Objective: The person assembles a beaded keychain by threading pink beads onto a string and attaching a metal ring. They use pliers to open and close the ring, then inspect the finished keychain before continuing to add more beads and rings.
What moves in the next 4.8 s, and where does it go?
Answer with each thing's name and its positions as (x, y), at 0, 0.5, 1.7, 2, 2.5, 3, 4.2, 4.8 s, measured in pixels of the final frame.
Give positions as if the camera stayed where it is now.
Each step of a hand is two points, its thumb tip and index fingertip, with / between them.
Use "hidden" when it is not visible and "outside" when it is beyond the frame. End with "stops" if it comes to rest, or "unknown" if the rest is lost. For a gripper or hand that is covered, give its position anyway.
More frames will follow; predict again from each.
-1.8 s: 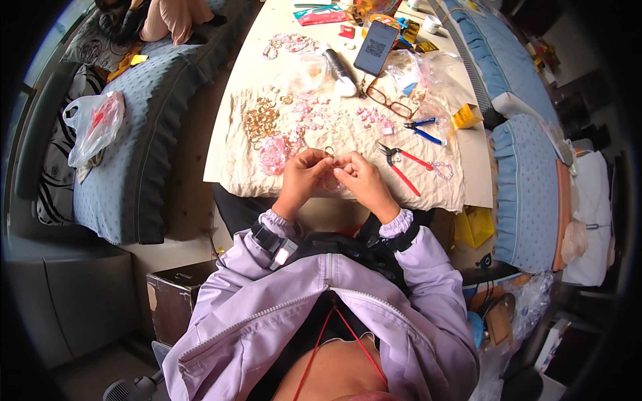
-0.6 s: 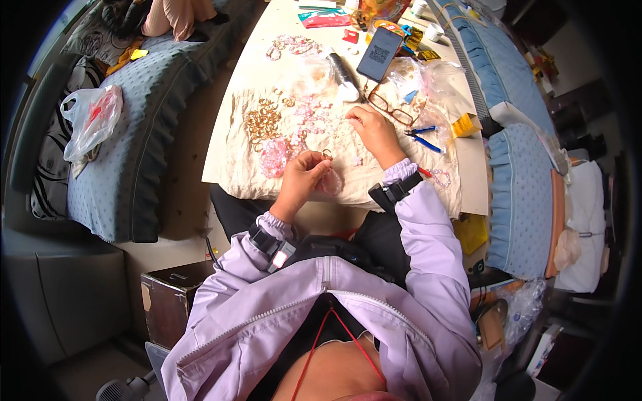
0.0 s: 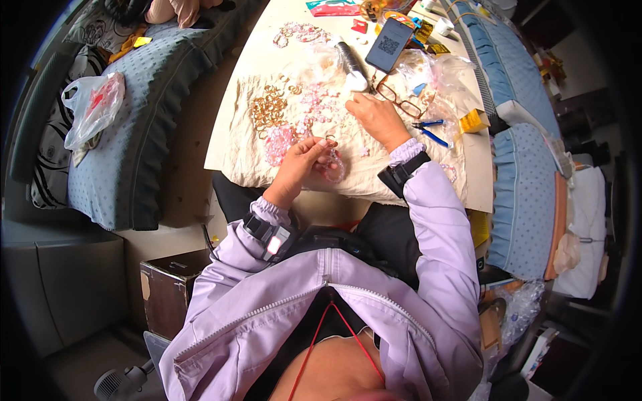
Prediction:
pink beaded keychain with gold ring: (331, 163) (326, 150) (339, 145) (339, 138) (343, 147) (345, 142) (341, 149) (351, 152)
left hand: (324, 142)/(332, 147) (325, 138)/(329, 146) (340, 125)/(340, 126) (338, 128)/(336, 124) (340, 123)/(340, 125) (341, 121)/(343, 125) (344, 120)/(345, 124) (353, 137)/(349, 134)
right hand: (357, 110)/(354, 109) (358, 105)/(359, 104) (348, 126)/(354, 124) (347, 128)/(351, 128) (348, 127)/(352, 128) (352, 124)/(354, 123) (350, 133)/(347, 135) (357, 132)/(348, 138)

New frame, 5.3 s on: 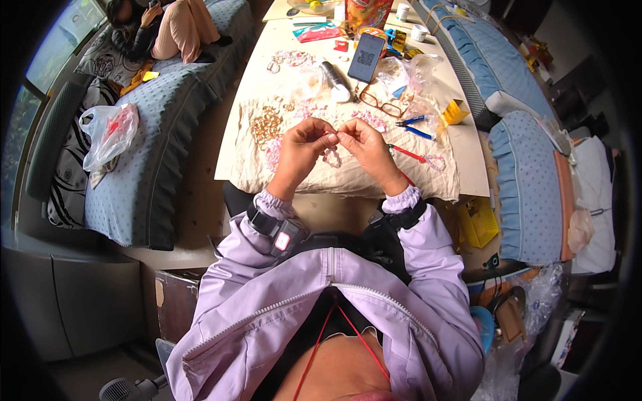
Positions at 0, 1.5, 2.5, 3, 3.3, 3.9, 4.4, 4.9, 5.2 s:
pink beaded keychain with gold ring: (331, 154) (316, 162) (319, 157) (323, 158) (324, 155) (326, 151) stops
small pink bead charm: hidden (350, 154) (334, 149) (333, 146) (333, 141) (334, 138) hidden hidden hidden
left hand: (335, 135)/(332, 133) (320, 144)/(314, 142) (327, 147)/(321, 146) (325, 143)/(318, 141) (326, 141)/(319, 138) (328, 140)/(323, 136) stops
right hand: (339, 133)/(339, 136) (352, 155)/(352, 149) (335, 145)/(332, 145) (336, 145)/(339, 142) (335, 144)/(341, 142) (337, 140)/(343, 139) (338, 137)/(344, 133) stops

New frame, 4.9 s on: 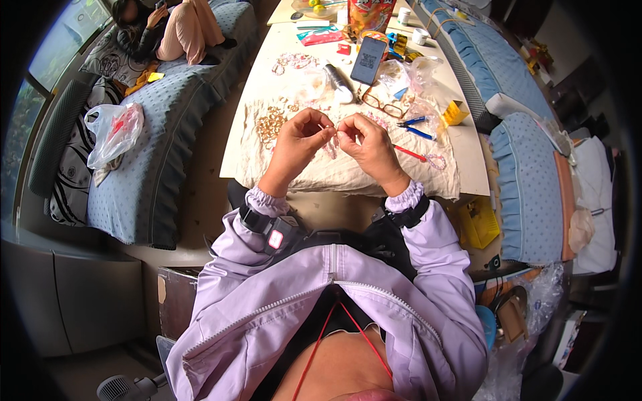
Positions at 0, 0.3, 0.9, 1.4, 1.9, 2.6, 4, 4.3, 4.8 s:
pink beaded keychain with gold ring: (331, 145) (333, 146) (336, 146) (336, 166) (333, 171) (332, 160) (336, 155) stops
red-handled pliers: (404, 153) (404, 153) (404, 153) (404, 153) (394, 151) (407, 138) (368, 151) stops
left hand: (332, 131)/(329, 127) (334, 134)/(328, 131) (338, 139)/(336, 141) (333, 155)/(338, 160) (329, 157)/(334, 162) (326, 148)/(328, 149) (331, 148)/(335, 148) (333, 150)/(337, 149) (334, 153)/(338, 150)
right hand: (339, 136)/(344, 132) (340, 136)/(347, 131) (343, 141)/(349, 135) (343, 158)/(345, 147) (392, 165)/(405, 147) (419, 153)/(422, 126) (375, 174)/(376, 137) (375, 173)/(376, 138) (376, 174)/(374, 142)

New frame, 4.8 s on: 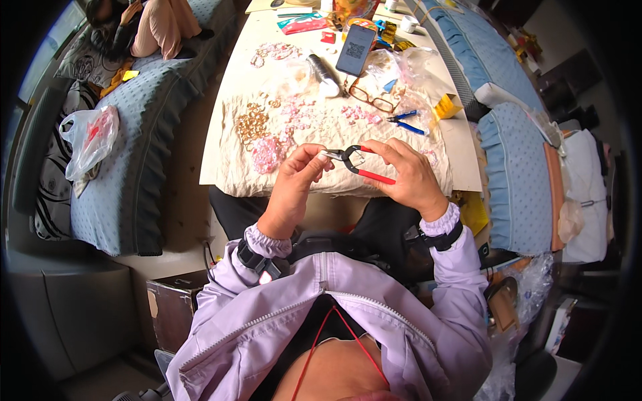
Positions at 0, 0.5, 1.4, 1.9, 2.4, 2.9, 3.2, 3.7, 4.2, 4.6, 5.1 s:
pink beaded keychain with gold ring: (326, 159) (327, 162) (330, 169) (325, 161) (319, 155) (318, 147) (317, 154) (321, 150) (319, 149) (320, 156) (325, 145)
red-handled pliers: (361, 161) (362, 163) (362, 165) (369, 150) (366, 150) (366, 161) stops
left hand: (322, 157)/(326, 153) (324, 158)/(328, 153) (321, 159)/(325, 155) (320, 151)/(328, 155) (323, 141)/(323, 137) (320, 126)/(322, 126) (322, 128)/(322, 128) (324, 128)/(324, 127) (324, 125)/(323, 110) (326, 128)/(325, 98) (318, 114)/(333, 103)
right hand: (368, 178)/(366, 144) (366, 181)/(365, 145) (368, 183)/(364, 146) (370, 169)/(380, 134) (369, 155)/(376, 132) (332, 147)/(337, 133) (335, 142)/(337, 133) (342, 132)/(340, 120) (336, 131)/(334, 114) (331, 136)/(322, 124) (339, 126)/(333, 118)

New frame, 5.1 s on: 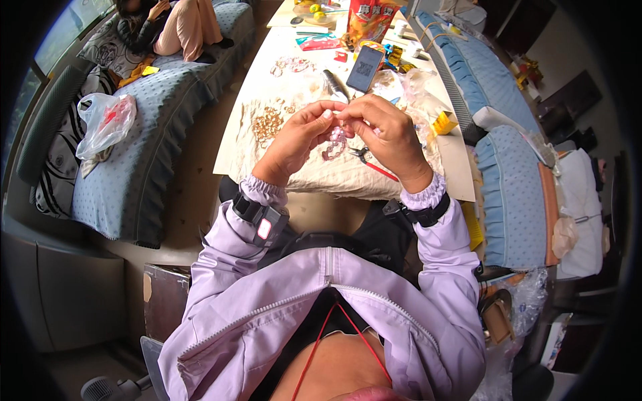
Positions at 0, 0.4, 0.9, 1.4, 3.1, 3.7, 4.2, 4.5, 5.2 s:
pink beaded keychain with gold ring: (336, 139) (349, 133) (351, 130) (350, 129) (341, 136) (343, 141) (334, 154) (332, 157) (344, 152)
left hand: (331, 113)/(345, 107) (326, 122)/(345, 124) (335, 126)/(350, 123) (342, 130)/(355, 125) (345, 138)/(342, 135) (339, 138)/(335, 138) (333, 140)/(336, 137) (334, 141)/(339, 139) (343, 160)/(339, 149)
right hand: (349, 122)/(346, 114) (359, 111)/(359, 106) (361, 112)/(358, 106) (359, 114)/(358, 108) (341, 138)/(341, 128) (354, 132)/(348, 131) (351, 141)/(356, 139) (353, 142)/(353, 135) (352, 147)/(353, 146)

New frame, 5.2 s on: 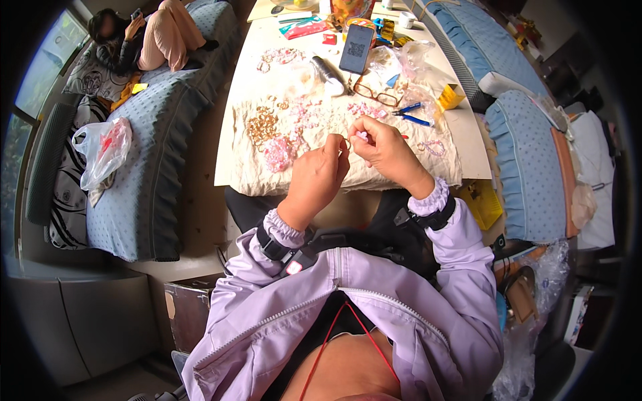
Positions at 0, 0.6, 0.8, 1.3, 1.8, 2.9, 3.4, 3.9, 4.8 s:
pink beaded keychain with gold ring: (345, 146) (345, 143) (345, 143) hidden hidden hidden hidden (333, 173) (337, 174)
small pink bead charm: (361, 135) (362, 146) (362, 146) (360, 145) (361, 146) (345, 151) (340, 155) hidden hidden
left hand: (345, 155)/(339, 145) (345, 150)/(337, 148) (347, 151)/(336, 147) (346, 152)/(339, 148) (339, 152)/(344, 163) (323, 170)/(327, 180) (322, 169)/(324, 175) (329, 172)/(333, 187) (337, 174)/(337, 188)
right hand: (352, 140)/(354, 138) (350, 147)/(352, 147) (349, 147)/(352, 146) (366, 142)/(359, 142) (365, 142)/(358, 128) (342, 152)/(345, 147) (340, 157)/(345, 153) (341, 174)/(340, 170) (345, 174)/(347, 171)

